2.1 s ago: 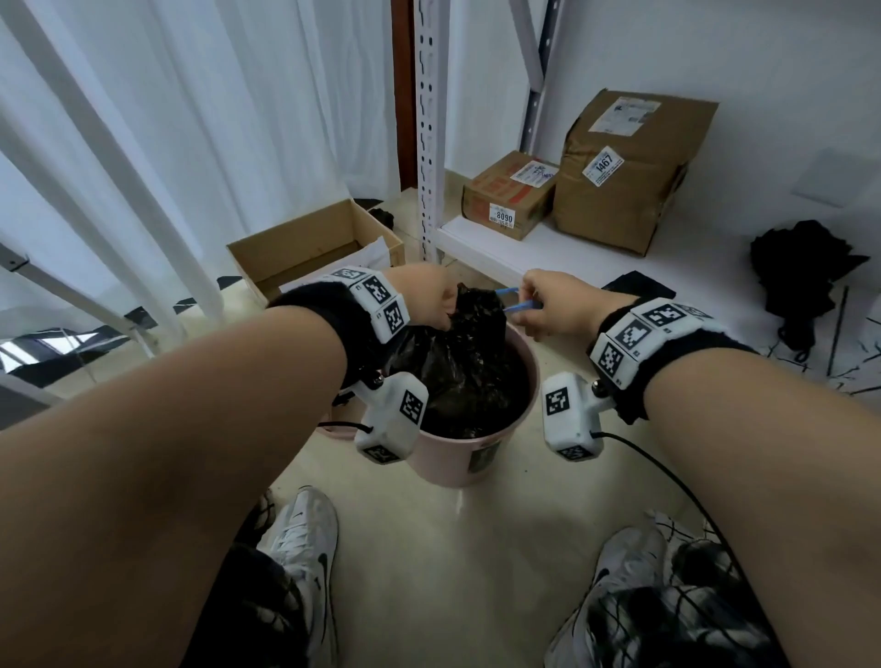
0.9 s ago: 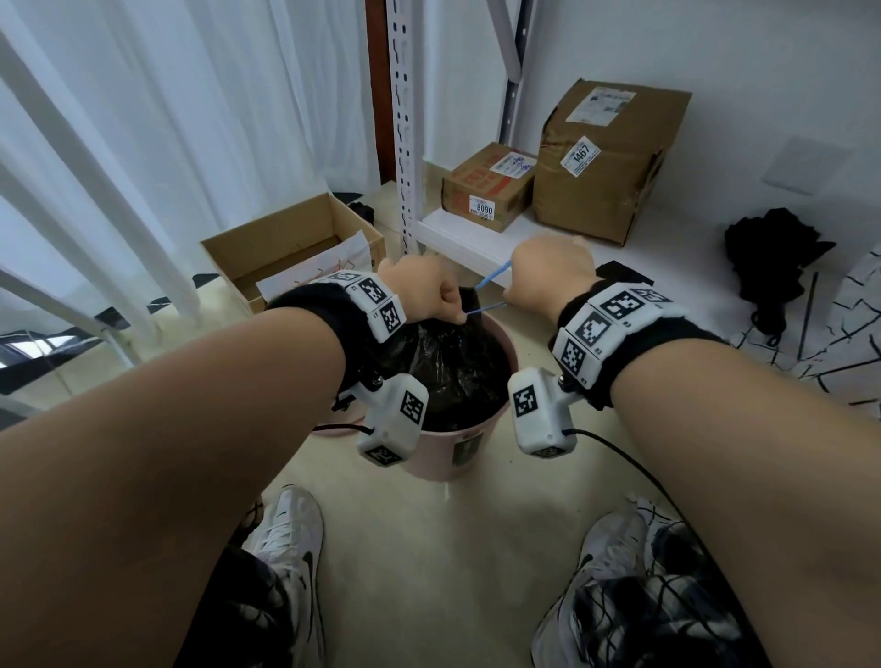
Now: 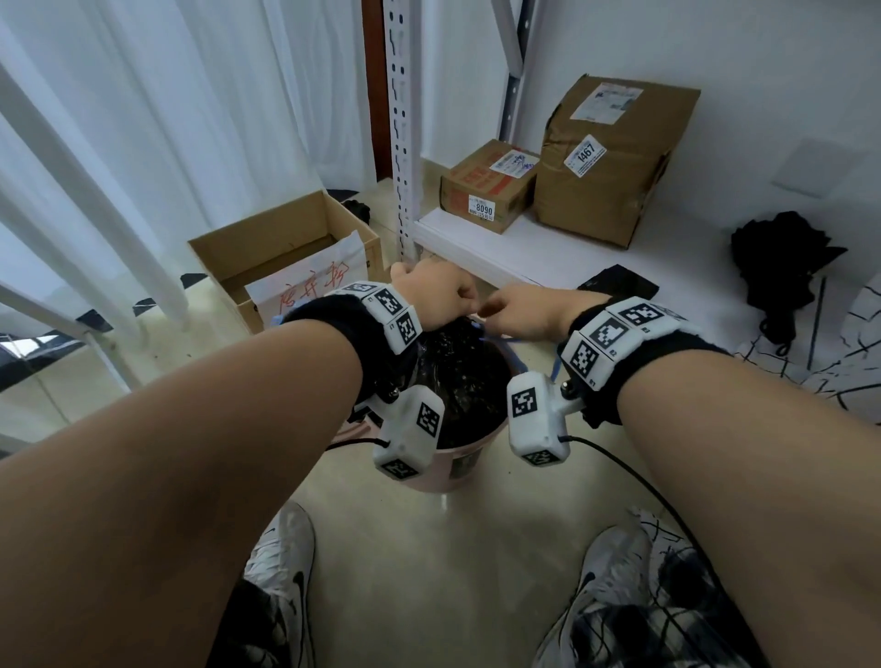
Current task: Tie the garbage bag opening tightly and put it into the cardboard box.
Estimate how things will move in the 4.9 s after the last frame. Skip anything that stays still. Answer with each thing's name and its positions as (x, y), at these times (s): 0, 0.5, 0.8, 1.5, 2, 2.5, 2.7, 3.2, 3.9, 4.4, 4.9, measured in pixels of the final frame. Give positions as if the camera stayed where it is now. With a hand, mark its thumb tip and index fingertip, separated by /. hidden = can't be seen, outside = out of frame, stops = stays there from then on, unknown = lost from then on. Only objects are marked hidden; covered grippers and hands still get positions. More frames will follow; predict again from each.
full black garbage bag with blue drawstring: (463, 379) (462, 373) (447, 378) (395, 375) (406, 377) (436, 367) (442, 370) (457, 375) (443, 388) (437, 350) (440, 341)
left hand: (478, 299)/(474, 305) (491, 287)/(480, 294) (454, 298)/(447, 277) (360, 236)/(364, 235) (381, 309)/(352, 317) (395, 246)/(383, 252) (414, 254)/(399, 260) (448, 311)/(419, 322) (409, 374)/(409, 385) (421, 266)/(399, 271) (447, 211)/(446, 214)
right hand: (487, 328)/(487, 332) (488, 274)/(496, 295) (516, 264)/(520, 286) (356, 324)/(370, 319) (390, 311)/(399, 321) (432, 308)/(427, 309) (441, 314)/(439, 315) (474, 316)/(495, 325) (464, 373)/(468, 378) (463, 213)/(442, 251) (411, 252)/(420, 264)

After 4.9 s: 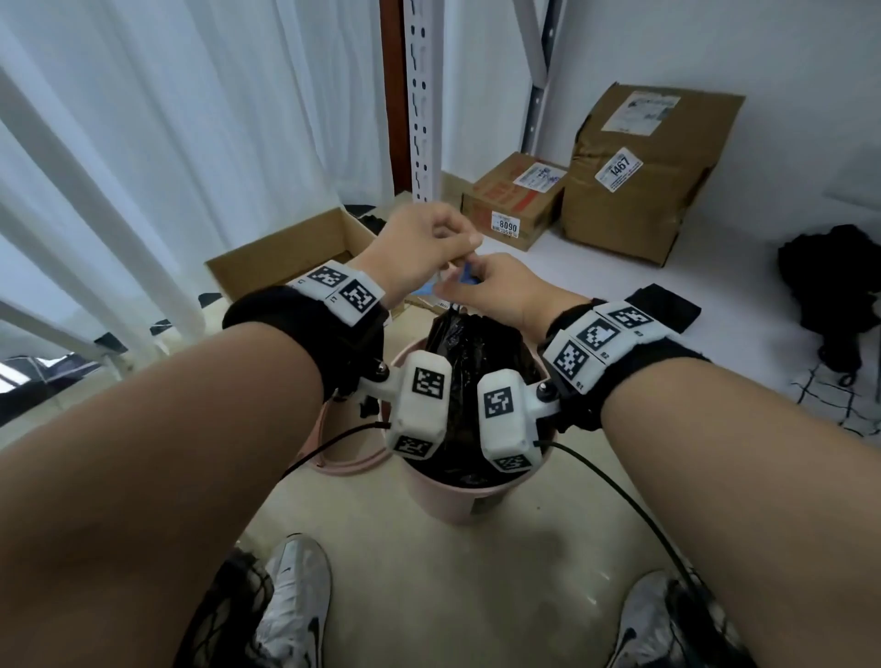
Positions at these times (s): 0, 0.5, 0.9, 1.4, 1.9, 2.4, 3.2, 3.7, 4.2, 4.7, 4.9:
full black garbage bag with blue drawstring: (468, 379) (472, 395) (476, 398) (483, 392) (488, 398) (490, 399) (496, 388) (496, 393) (479, 414) (473, 418) (477, 407)
left hand: (476, 238)/(475, 242) (483, 268)/(465, 289) (467, 276)/(458, 310) (450, 224)/(428, 253) (449, 250)/(455, 247) (500, 312)/(488, 315) (489, 239)/(487, 227) (410, 213)/(420, 231) (484, 380)/(480, 314) (441, 392)/(444, 374) (446, 348)/(443, 340)
right hand: (437, 281)/(446, 294) (472, 275)/(469, 278) (479, 267)/(474, 284) (511, 272)/(496, 293) (484, 268)/(476, 296) (498, 304)/(497, 298) (489, 280)/(502, 282) (514, 278)/(521, 303) (454, 353)/(463, 311) (512, 394)/(506, 382) (497, 365)/(509, 353)

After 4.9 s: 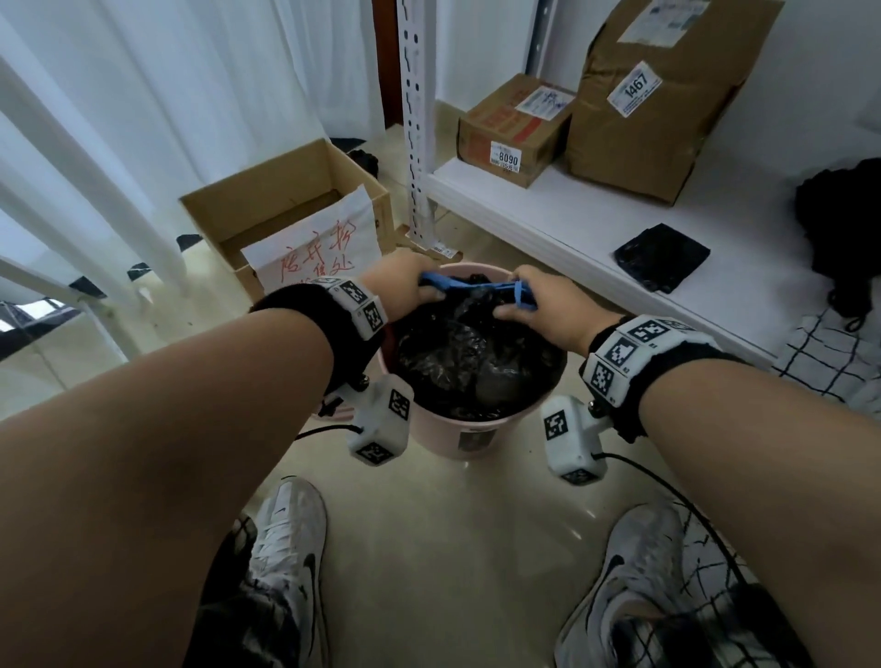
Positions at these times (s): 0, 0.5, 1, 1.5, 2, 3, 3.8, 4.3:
full black garbage bag with blue drawstring: (471, 351) (474, 325) (478, 338) (483, 330) (474, 319) (479, 342) (494, 337) (489, 326)
left hand: (439, 289)/(436, 281) (433, 179)/(432, 194) (480, 231)/(490, 229) (484, 166)/(486, 189) (427, 142)/(399, 146) (440, 237)/(426, 245) (487, 237)/(497, 235) (476, 205)/(486, 216)
right hand: (493, 307)/(506, 295) (539, 120)/(526, 182) (542, 120)/(555, 182) (523, 127)/(505, 152) (488, 214)/(483, 239) (495, 224)/(485, 242) (498, 239)/(499, 231) (510, 207)/(506, 208)

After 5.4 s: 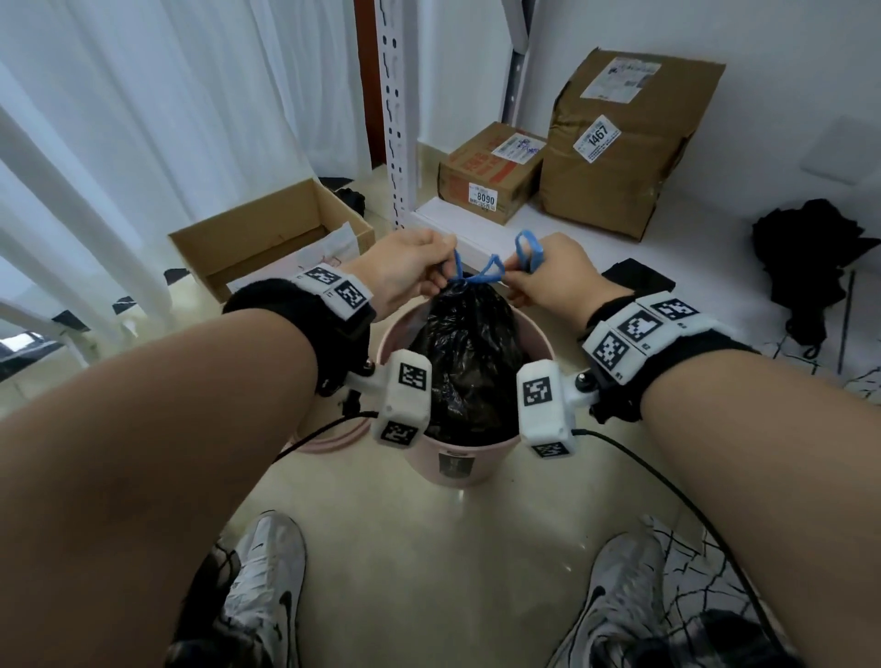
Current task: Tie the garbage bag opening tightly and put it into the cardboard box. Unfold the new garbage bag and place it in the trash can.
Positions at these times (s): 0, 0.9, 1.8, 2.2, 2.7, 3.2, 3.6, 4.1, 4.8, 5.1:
full black garbage bag with blue drawstring: (469, 365) (481, 380) (453, 320) (467, 308) (420, 260) (329, 183) (268, 150) (297, 244) (289, 226) (283, 202)
left hand: (452, 242)/(451, 260) (471, 380)/(475, 326) (434, 252)/(439, 245) (454, 218)/(447, 218) (353, 29)/(368, 16) outside outside (227, 154)/(218, 149) (284, 199)/(263, 191) (296, 185)/(277, 168)
right hand: (506, 272)/(501, 280) (526, 343)/(546, 281) (533, 386)/(533, 373) (545, 237)/(551, 235) (372, 182)/(419, 108) (275, 50)/outside (245, 81)/(259, 24) (274, 176)/(279, 141) (307, 233)/(304, 197) (339, 208)/(341, 195)

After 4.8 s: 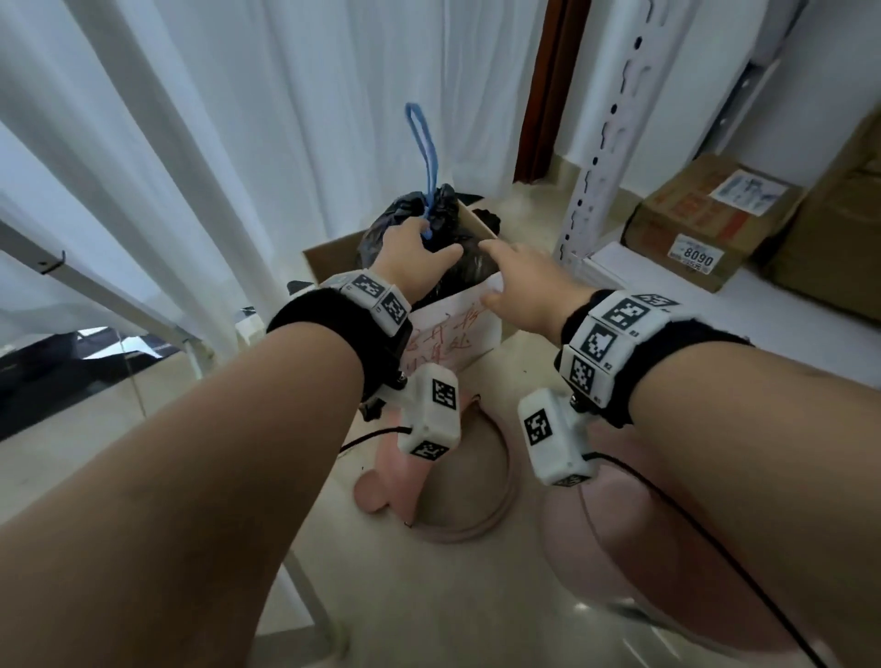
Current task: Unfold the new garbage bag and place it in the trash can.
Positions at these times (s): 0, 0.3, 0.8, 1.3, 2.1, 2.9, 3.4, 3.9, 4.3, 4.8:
full black garbage bag with blue drawstring: (420, 248) (431, 229) stops
left hand: (463, 243)/(432, 225) (537, 255)/(497, 220) (764, 390)/(735, 349) (860, 400)/(849, 382) outside/(809, 327) outside outside/(822, 348) outside/(825, 238) outside/(794, 51) (500, 205)/(451, 209)
right hand: (483, 288)/(482, 239) (594, 296)/(582, 267) outside outside outside outside outside outside outside outside

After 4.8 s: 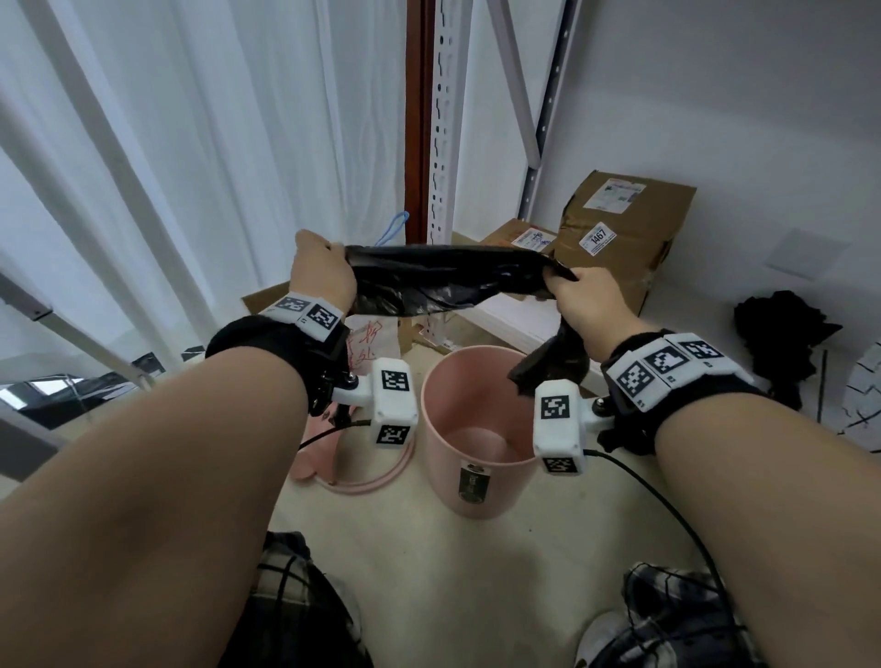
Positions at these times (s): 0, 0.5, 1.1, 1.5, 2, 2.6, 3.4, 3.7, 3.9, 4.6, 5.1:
new empty black garbage bag: (461, 277) (475, 285) (457, 286) (494, 270) (484, 271) (472, 293) (490, 294) (493, 288) (482, 315) (478, 300) (481, 287)
left hand: (335, 242)/(320, 247) (453, 280)/(452, 290) (456, 241)/(465, 274) (482, 225)/(482, 263) (430, 220)/(434, 247) (415, 212)/(423, 223) (487, 278)/(400, 245) (471, 277)/(469, 305) (464, 253)/(460, 255) (402, 230)/(408, 236) (388, 228)/(399, 238)
right hand: (543, 270)/(538, 300) (496, 285)/(491, 273) (491, 243)/(487, 291) (499, 251)/(497, 240) (545, 244)/(551, 247) (528, 241)/(516, 260) (504, 216)/(506, 217) (511, 223)/(538, 210) (519, 245)/(568, 201) (570, 252)/(565, 235) (501, 257)/(541, 246)

